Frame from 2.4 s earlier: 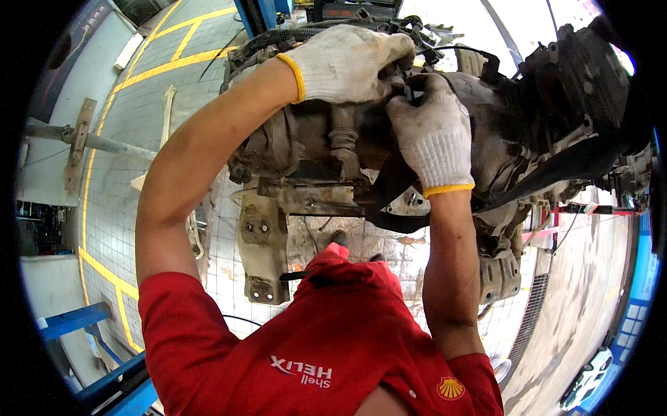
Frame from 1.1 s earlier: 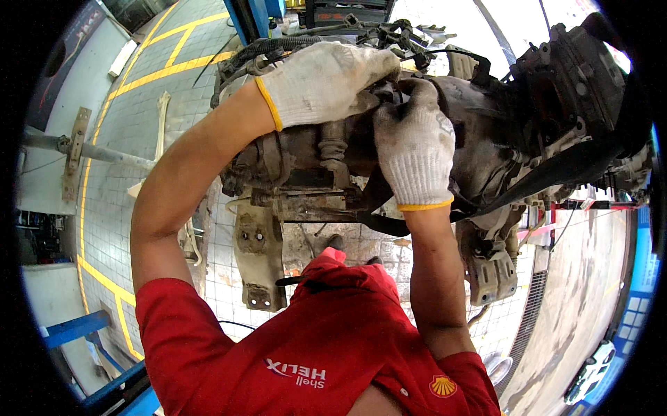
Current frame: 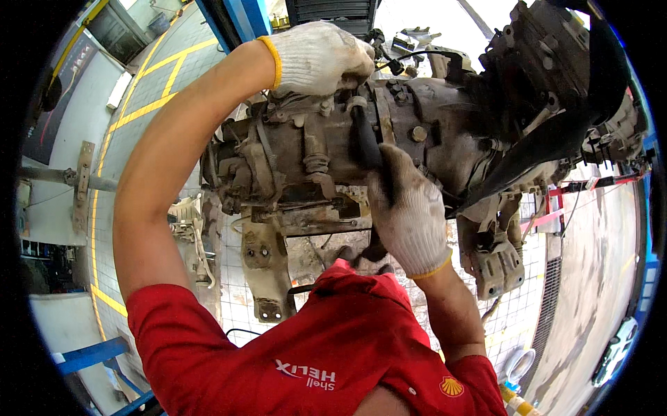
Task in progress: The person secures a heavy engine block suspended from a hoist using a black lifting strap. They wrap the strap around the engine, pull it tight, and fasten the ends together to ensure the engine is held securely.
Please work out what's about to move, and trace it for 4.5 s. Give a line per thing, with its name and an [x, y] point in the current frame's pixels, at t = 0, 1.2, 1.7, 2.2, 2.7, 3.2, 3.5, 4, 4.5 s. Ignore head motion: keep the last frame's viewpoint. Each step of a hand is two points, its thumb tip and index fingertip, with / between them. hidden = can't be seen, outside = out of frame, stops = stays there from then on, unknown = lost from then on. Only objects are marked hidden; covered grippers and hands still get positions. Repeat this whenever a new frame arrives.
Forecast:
black lifting strap: [372, 154] [363, 188] [372, 176] [372, 180] [365, 149] [345, 119] [371, 34] [443, 4] [375, 11]
left hand: [346, 77]/[354, 67] outside outside [361, 27]/[358, 37] outside unknown
right hand: [375, 175]/[385, 151] [363, 226]/[377, 164] [368, 251]/[384, 188] [375, 253]/[394, 182] [391, 255]/[402, 183] [460, 210]/[455, 158] outside [574, 7]/[561, 0] unknown

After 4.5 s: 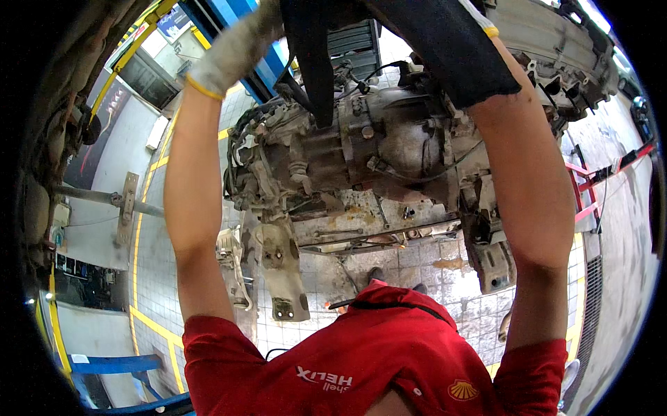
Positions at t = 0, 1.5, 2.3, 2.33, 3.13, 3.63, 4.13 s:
black lifting strap: [313, 47] outside [364, 53] [361, 54] [381, 66] [382, 45] [381, 49]
left hand: [250, 23]/[254, 14] [326, 63]/[324, 63] [304, 69]/[314, 60] [303, 71]/[314, 62] [320, 86]/[324, 58] [329, 55]/[334, 39] [343, 63]/[350, 45]
right hand: outside [332, 77]/[332, 44] [314, 107]/[330, 91] [311, 105]/[328, 90] [332, 78]/[327, 59] [342, 110]/[366, 88] [370, 214]/[375, 203]

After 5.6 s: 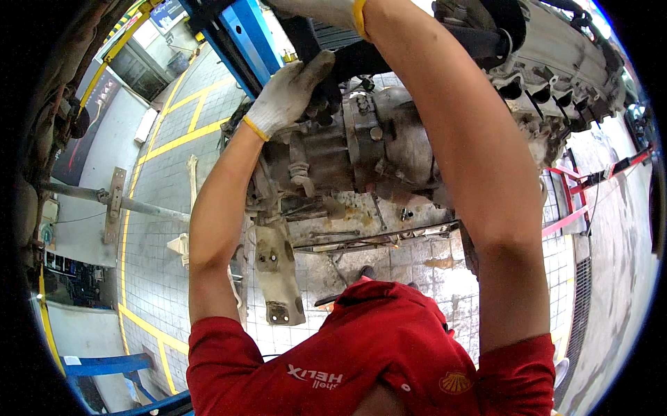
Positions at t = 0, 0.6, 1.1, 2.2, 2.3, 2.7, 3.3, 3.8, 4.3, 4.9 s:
black lifting strap: [354, 60] [431, 76] [430, 77] [437, 79] [441, 77] [442, 70] [444, 59] [453, 55] [369, 97] [508, 21]
left hand: [321, 82]/[324, 58] [312, 66]/[309, 62] [315, 112]/[303, 73] [300, 97]/[302, 76] [303, 93]/[302, 80] [319, 114]/[298, 101] [286, 156]/[272, 147] [323, 118]/[315, 94] [379, 120]/[353, 54] [476, 63]/[473, 26]
right hand: outside [321, 86]/[326, 49] [323, 97]/[323, 69] [318, 91]/[313, 84] [318, 92]/[314, 85] [309, 75]/[309, 69] [350, 47]/[356, 50] [340, 49]/[347, 46] [398, 9]/outside unknown

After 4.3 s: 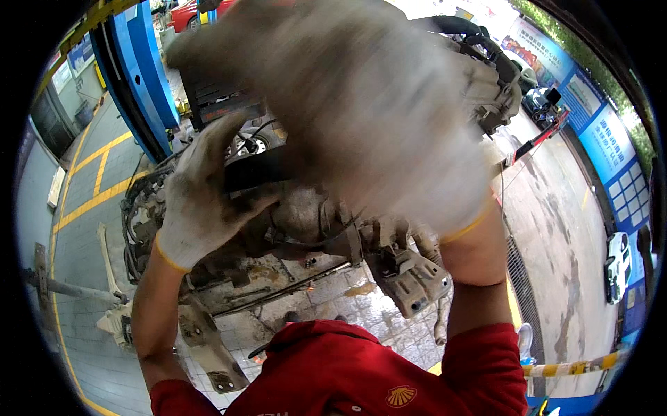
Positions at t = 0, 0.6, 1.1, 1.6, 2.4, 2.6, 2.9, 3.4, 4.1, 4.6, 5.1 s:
black lifting strap: [261, 168] [411, 76] [415, 83] [404, 60] [396, 84] [390, 96] [365, 105] [347, 132] [382, 96] [354, 85] [418, 37]
left hand: [273, 190]/[244, 122] [370, 128]/[370, 86] [322, 83]/[336, 63] [311, 157]/[322, 127] [303, 46]/[320, 10] [287, 68]/[291, 39] [283, 188]/[285, 156] [170, 247]/[160, 216] outside outside outside
right hand: [286, 87]/[264, 53] outside outside outside outside outside outside [436, 22]/outside outside outside outside

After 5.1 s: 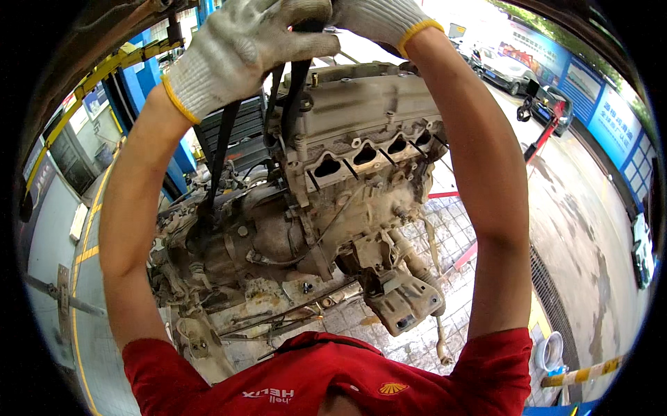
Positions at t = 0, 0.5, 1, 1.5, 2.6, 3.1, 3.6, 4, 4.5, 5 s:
black lifting strap: [297, 83] [274, 81] [230, 111] [244, 147] [240, 149] [237, 158] [233, 168] [253, 146] [256, 144] [255, 153]
left hand: [297, 26]/[317, 24] [270, 39]/[277, 32] [263, 41]/[273, 37] [309, 64]/[312, 68] [305, 65]/[308, 68] unknown
right hand: [322, 12]/[330, 0] [366, 29]/[376, 14] [391, 57]/[372, 37] [355, 41]/[374, 48] [352, 47]/[371, 50] unknown

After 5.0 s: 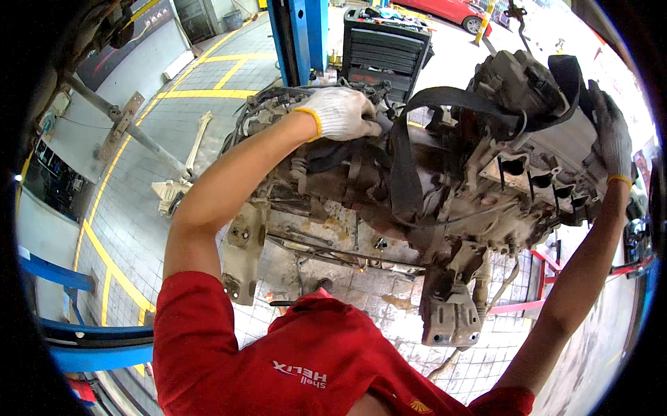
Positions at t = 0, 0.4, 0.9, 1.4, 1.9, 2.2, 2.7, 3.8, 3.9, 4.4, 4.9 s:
black lifting strap: [438, 97] [436, 93] [442, 98] [430, 87] [446, 97] [441, 96] [438, 98] [401, 101] [401, 101] [443, 106] [430, 117]
left hand: [381, 126]/[368, 107] outside [349, 118]/[323, 99] [343, 125]/[344, 112] [345, 144]/[344, 119] [337, 102]/[337, 86] [324, 134]/[314, 112] [310, 107]/[306, 87] [315, 112]/[311, 89] [321, 158]/[314, 138] [309, 168]/[309, 147]
right hand: [604, 118]/[592, 81] [595, 103]/[594, 86] [598, 105]/[592, 80] [592, 105]/[586, 80] [596, 120]/[587, 79] [601, 116]/[586, 78] [579, 104]/[572, 83] [446, 80]/[428, 38] [412, 96]/[406, 64] [362, 123]/[371, 104] [360, 184]/[376, 152]

